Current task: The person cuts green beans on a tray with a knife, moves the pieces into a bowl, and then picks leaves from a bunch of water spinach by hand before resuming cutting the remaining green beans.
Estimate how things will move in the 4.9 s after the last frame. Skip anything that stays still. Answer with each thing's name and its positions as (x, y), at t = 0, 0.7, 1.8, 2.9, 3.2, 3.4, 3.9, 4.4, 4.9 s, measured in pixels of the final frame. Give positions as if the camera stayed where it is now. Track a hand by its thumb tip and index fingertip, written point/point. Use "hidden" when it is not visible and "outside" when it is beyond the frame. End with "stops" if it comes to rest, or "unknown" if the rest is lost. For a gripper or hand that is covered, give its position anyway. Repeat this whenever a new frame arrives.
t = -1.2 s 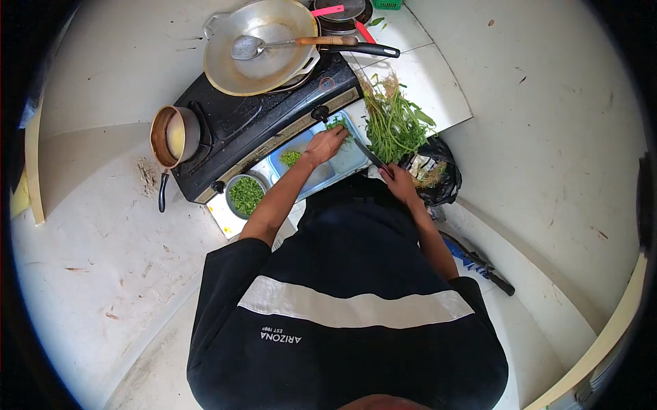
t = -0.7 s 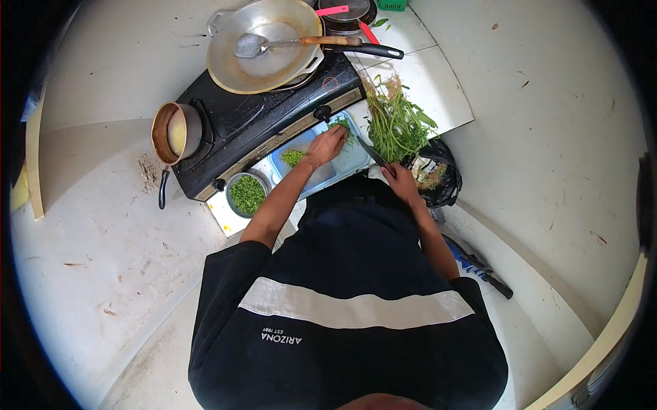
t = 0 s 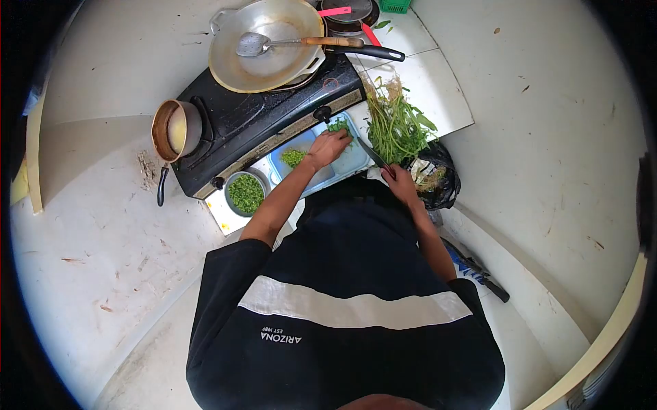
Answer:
kitchen knife with red handle: (376, 157) (372, 154) (353, 122) (312, 145) (278, 153) (276, 153) (311, 177) (308, 181) (300, 167)
thin green bean: hidden (336, 133) (347, 148) (314, 171) (283, 179) (279, 178) (251, 179) (257, 176) (267, 183)
left hand: (343, 144)/(348, 139) (345, 131)/(345, 130) (345, 147)/(347, 145) (314, 173)/(317, 167) (283, 180)/(288, 177) (276, 180)/(281, 180) (254, 175)/(258, 174) (259, 173)/(263, 172) (267, 180)/(271, 179)
right hand: (382, 167)/(389, 170) (379, 163)/(386, 166) (351, 146)/(353, 143) (315, 166)/(319, 164) (283, 174)/(287, 173) (281, 172)/(285, 173) (317, 183)/(325, 174) (319, 183)/(321, 171) (307, 169)/(309, 159)

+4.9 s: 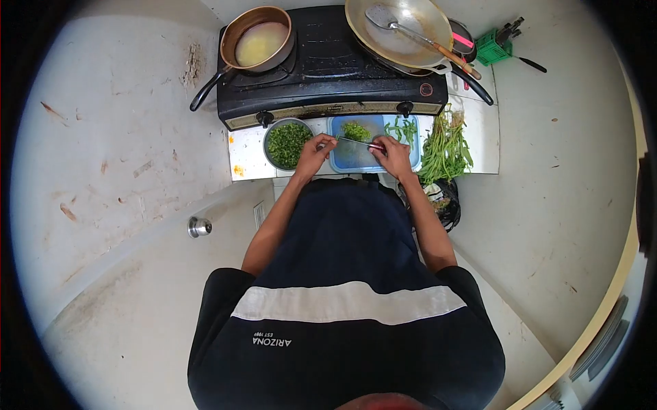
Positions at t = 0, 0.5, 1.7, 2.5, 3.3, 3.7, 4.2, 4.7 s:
kitchen knife with red handle: (364, 143) (363, 144) (357, 157) (355, 153) (360, 156) stops
thin green bean: (333, 142) (340, 148) (345, 152) stops
left hand: (336, 140)/(337, 141) (340, 149)/(340, 148) stops
right hand: (372, 148)/(376, 141) (373, 150)/(378, 148) (366, 169)/(372, 166) (364, 163)/(371, 161) (369, 168)/(378, 167) (363, 165)/(371, 164) stops

